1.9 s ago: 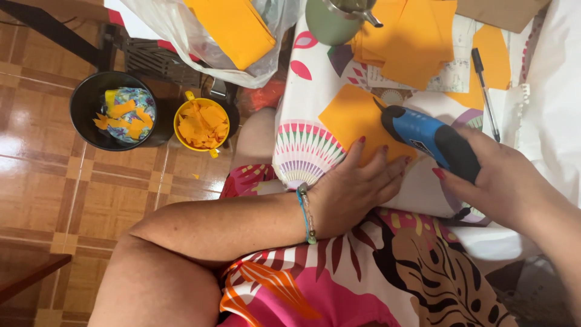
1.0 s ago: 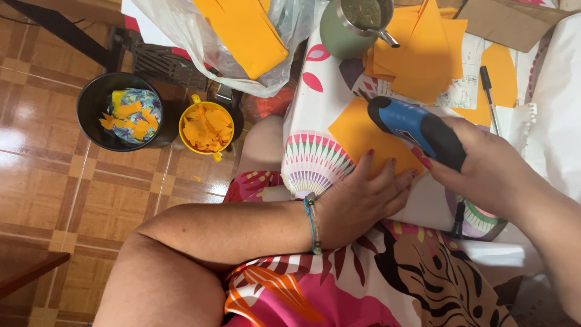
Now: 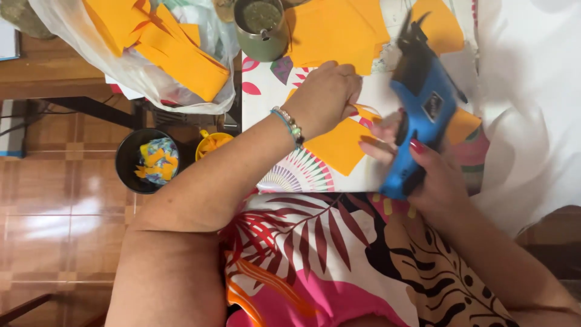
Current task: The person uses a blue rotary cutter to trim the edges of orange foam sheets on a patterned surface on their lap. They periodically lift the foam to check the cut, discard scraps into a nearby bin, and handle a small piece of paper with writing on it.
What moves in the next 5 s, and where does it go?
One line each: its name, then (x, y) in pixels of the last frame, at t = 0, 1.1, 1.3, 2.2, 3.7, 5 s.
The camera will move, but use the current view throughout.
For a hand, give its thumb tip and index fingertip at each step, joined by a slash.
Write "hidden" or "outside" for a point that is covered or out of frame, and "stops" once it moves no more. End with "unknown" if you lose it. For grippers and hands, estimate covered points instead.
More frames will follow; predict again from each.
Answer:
blue and black electric cutter: (420, 109) (420, 147) (420, 153) (470, 99) (449, 101) (449, 101)
thin orange foam scrap: (365, 112) (209, 157) hidden hidden hidden hidden
left hand: (351, 108)/(348, 103) (203, 152)/(210, 155) (189, 145)/(190, 144) (402, 94)/(408, 90) (322, 116)/(334, 119) (297, 116)/(304, 112)

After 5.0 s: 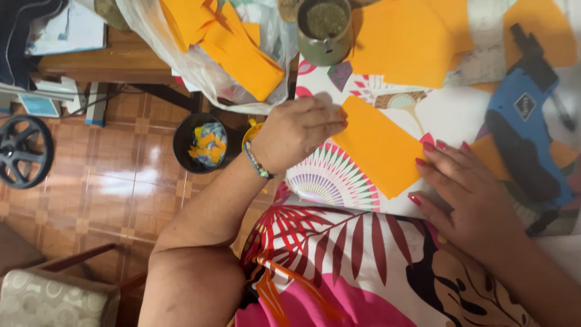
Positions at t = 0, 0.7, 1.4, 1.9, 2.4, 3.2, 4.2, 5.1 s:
left hand: (338, 128)/(346, 124) (330, 132)/(334, 134) (386, 134)/(391, 116) (377, 126)/(374, 107) (375, 129)/(369, 117) (343, 163)/(344, 153) (342, 158)/(344, 151) (343, 155)/(345, 148)
right hand: (414, 199)/(418, 166) (414, 196)/(416, 169) (368, 171)/(390, 164) (369, 176)/(382, 177) (386, 179)/(392, 179) (394, 184)/(393, 184) (398, 181)/(394, 177) (411, 173)/(404, 173)

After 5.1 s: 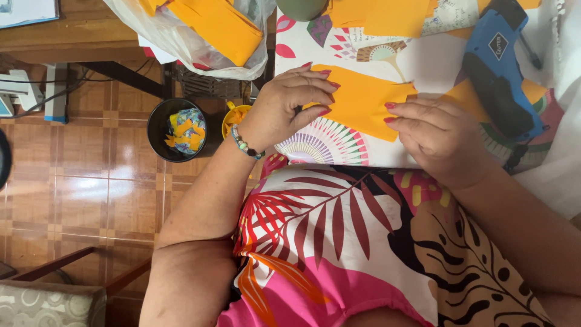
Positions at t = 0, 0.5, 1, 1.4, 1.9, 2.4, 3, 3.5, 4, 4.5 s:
blue and black electric cutter: (499, 68) (499, 68) (499, 68) (499, 68) (499, 68) (495, 62) (523, 52) (505, 140) (485, 128) (483, 124)
orange rectangular foam sheet: (360, 102) (360, 101) (363, 101) (365, 100) (368, 100) (370, 102) (365, 103) (372, 94) (368, 90) (368, 90)
left hand: (329, 110)/(331, 103) (326, 107)/(332, 99) (321, 98)/(332, 96) (321, 98)/(334, 95) (350, 111)/(355, 93) (368, 134)/(375, 95) (352, 115)/(367, 108) (360, 127)/(379, 109) (360, 134)/(384, 111) (359, 137)/(386, 113)
right hand: (396, 122)/(390, 122) (400, 123)/(392, 123) (402, 130)/(393, 126) (416, 125)/(396, 124) (399, 130)/(395, 112) (486, 101)/(513, 63) (516, 77)/(534, 48) (517, 181)/(524, 138) (496, 165)/(491, 122) (499, 161)/(491, 120)

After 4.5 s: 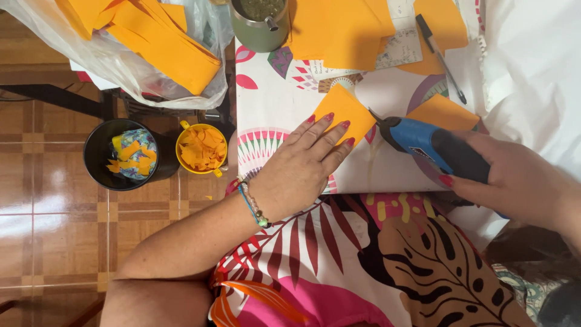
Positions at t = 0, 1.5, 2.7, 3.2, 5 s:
blue and black electric cutter: (436, 150) (419, 136) (393, 121) (401, 106) hidden
orange rectangular foam sheet: (334, 122) (338, 125) (341, 130) (338, 139) hidden
thin orange foam scrap: hidden hidden hidden (349, 97) (188, 157)
left hand: (329, 167)/(353, 143) (327, 168)/(353, 147) (332, 179)/(353, 153) (327, 182)/(350, 165) (198, 156)/(184, 148)
right hand: (454, 185)/(442, 146) (438, 175)/(432, 135) (416, 156)/(410, 114) (409, 142)/(411, 114) unknown

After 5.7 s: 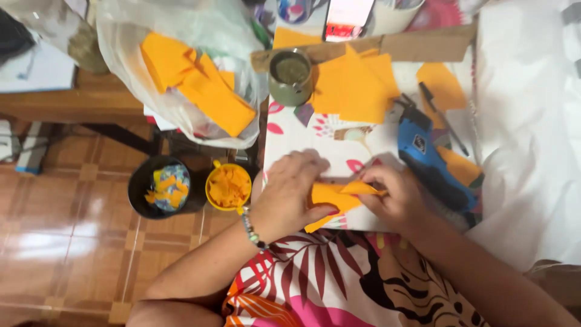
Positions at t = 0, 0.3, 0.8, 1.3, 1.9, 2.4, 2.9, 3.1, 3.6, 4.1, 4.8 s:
orange rectangular foam sheet: (338, 200) (350, 199) (337, 188) (337, 189) (336, 195) (336, 195) (336, 195) (336, 195) (336, 195) (331, 187) (357, 168)
orange rectangular foam sheet: (358, 88) (358, 88) (350, 84) (351, 87) (370, 69) (413, 61) (400, 69) (369, 75) (353, 97) stops
left hand: (335, 211)/(326, 169) (337, 199)/(333, 186) (328, 198)/(327, 158) (327, 196)/(328, 166) (342, 160)/(339, 115) (392, 62)/(391, 55) (366, 65)/(366, 43) (330, 70)/(324, 49) (333, 82)/(330, 78) (312, 197)/(299, 174) (358, 204)/(357, 126)
right hand: (354, 192)/(360, 175) (380, 196)/(375, 158) (361, 129)/(360, 106) (360, 125)/(358, 109) (394, 79)/(386, 67) (438, 59)/(426, 38) (426, 58)/(424, 54) (392, 69)/(399, 61) (381, 87)/(394, 70) (355, 182)/(350, 161) (360, 178)/(356, 138)

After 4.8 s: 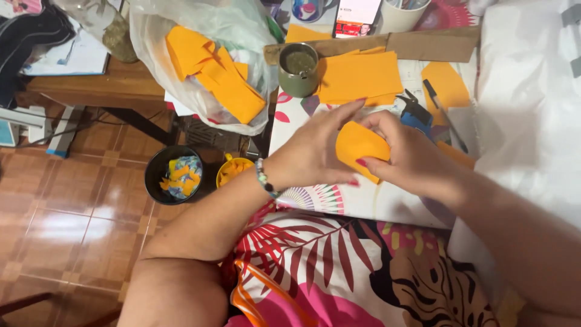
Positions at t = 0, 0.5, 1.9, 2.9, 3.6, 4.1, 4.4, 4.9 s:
orange rectangular foam sheet: (361, 150) (351, 179) (367, 74) (367, 70) (365, 67) (362, 70) (366, 73) (359, 75)
left hand: (360, 181)/(363, 107) (360, 183)/(363, 164) (373, 93)/(378, 77) (370, 88)/(367, 68) (369, 86)/(366, 71) (373, 101)/(365, 68) (376, 104)/(367, 69) (377, 111)/(371, 73)
right hand: (364, 161)/(363, 123) (368, 151)/(344, 161) (383, 67)/(400, 73) (387, 60)/(393, 61) (372, 65)/(393, 68) (379, 69)/(398, 47) (381, 77)/(376, 58) (393, 67)/(382, 51)

